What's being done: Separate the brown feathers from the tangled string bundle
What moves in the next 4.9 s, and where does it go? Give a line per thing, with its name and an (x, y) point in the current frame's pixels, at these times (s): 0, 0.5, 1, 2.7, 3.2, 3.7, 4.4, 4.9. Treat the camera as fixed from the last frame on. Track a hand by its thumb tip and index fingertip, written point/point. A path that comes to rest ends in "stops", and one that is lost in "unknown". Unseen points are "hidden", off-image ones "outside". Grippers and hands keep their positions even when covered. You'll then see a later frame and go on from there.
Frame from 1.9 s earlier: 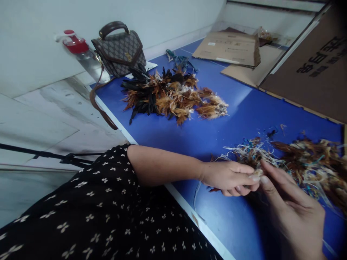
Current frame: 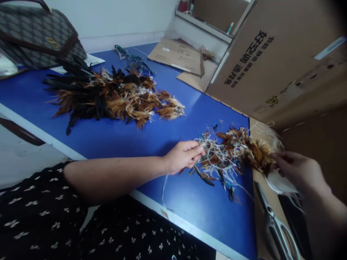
small bunch of brown feathers: (196, 153) (197, 155) (196, 152) (191, 132) (192, 135) (194, 147) (202, 155) (192, 138)
left hand: (205, 148)/(201, 155) (208, 151)/(202, 159) (206, 145)/(204, 154) (195, 131)/(195, 137) (196, 133)/(196, 139) (199, 143)/(201, 146) (206, 156)/(201, 163) (196, 136)/(196, 142)

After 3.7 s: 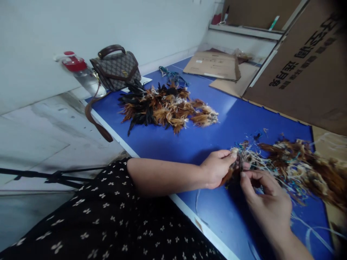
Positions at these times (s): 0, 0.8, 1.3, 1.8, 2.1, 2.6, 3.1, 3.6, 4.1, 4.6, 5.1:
small bunch of brown feathers: (232, 159) (244, 169) (230, 149) (230, 148) (230, 149) (235, 157) (233, 159) (228, 155) (231, 155) (232, 159) (240, 175)
tuft of brown feathers: hidden hidden hidden hidden hidden hidden hidden (260, 173) (283, 173) (247, 175) (242, 190)
left hand: (238, 155)/(241, 159) (248, 171)/(242, 179) (235, 146)/(235, 154) (234, 146)/(234, 153) (236, 147)/(234, 154) (246, 152)/(241, 162) (251, 167)/(240, 166) (235, 152)/(235, 158) (245, 156)/(235, 160) (257, 158)/(237, 163) (263, 177)/(248, 182)
right hand: (243, 174)/(244, 178) (252, 172)/(249, 173) (266, 188)/(264, 180) unknown

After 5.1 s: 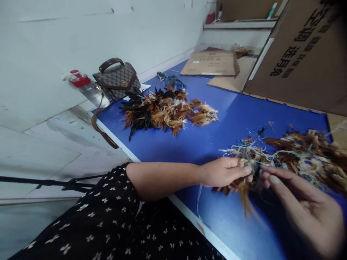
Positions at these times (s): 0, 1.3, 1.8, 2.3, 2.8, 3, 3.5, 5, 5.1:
small bunch of brown feathers: (240, 173) (244, 178) (241, 173) (242, 175) (243, 172) (242, 174) (242, 175) (244, 180) (244, 180)
left hand: (265, 174)/(250, 180) (252, 191)/(238, 185) (246, 184)/(234, 181) (249, 188)/(234, 183) (256, 184)/(235, 180) (260, 189)/(239, 184) (253, 188)/(235, 183) (245, 189)/(243, 189) (242, 189)/(237, 188)
right hand: (265, 182)/(262, 170) (264, 177)/(264, 179) (262, 180)/(264, 172) (259, 172)/(260, 172) (273, 176)/(271, 168) (257, 185)/(254, 175) (261, 183)/(262, 174) (265, 182)/(264, 180) (264, 182)/(262, 179)

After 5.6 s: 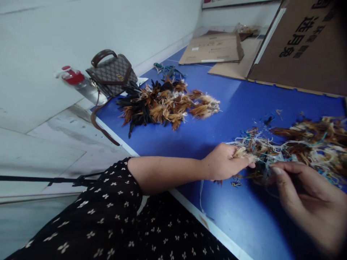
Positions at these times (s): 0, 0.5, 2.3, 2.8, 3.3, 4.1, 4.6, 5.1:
small bunch of brown feathers: (241, 154) (245, 164) (248, 173) (249, 179) (246, 161) (249, 167) (244, 177) (245, 179)
left hand: (260, 163)/(252, 167) (256, 175)/(240, 171) (254, 185)/(243, 181) (244, 183)/(249, 185) (273, 176)/(259, 176) (271, 173)/(253, 179) (267, 174)/(258, 182) (274, 184)/(256, 188)
right hand: (272, 174)/(270, 168) (260, 171)/(261, 171) (266, 181)/(265, 175) (271, 168)/(274, 168) (275, 169)/(276, 157) (261, 176)/(267, 156) (263, 175)/(260, 160) (260, 179)/(254, 159)

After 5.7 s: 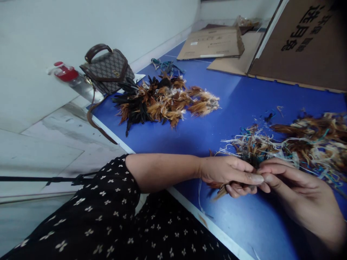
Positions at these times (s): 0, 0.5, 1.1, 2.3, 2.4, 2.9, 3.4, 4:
small bunch of brown feathers: (245, 179) (243, 174) (239, 181) (244, 172) (244, 170) (280, 183) (264, 195) (279, 177)
left hand: (277, 195)/(265, 192) (262, 171)/(256, 178) (273, 197)/(250, 193) (261, 168)/(258, 177) (262, 165)/(259, 175) (291, 184)/(275, 195) (264, 203)/(257, 205) (299, 181)/(285, 188)
right hand: (259, 174)/(259, 176) (260, 175)/(250, 160) (255, 179)/(251, 173) outside outside (286, 202)/(288, 197) (293, 229)/(295, 228) (308, 235)/(302, 232)

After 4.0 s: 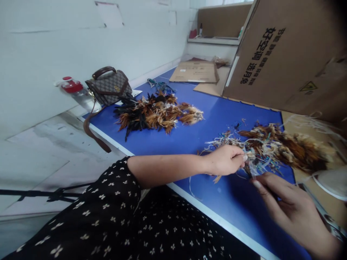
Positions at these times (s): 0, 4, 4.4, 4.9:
small bunch of brown feathers: (240, 160) (157, 150) (190, 177) (193, 173)
length of white string: (190, 186) (192, 160) (188, 149) (217, 184)
left hand: (249, 160)/(243, 166) (164, 144)/(163, 150) (196, 178)/(197, 183) (203, 170)/(201, 176)

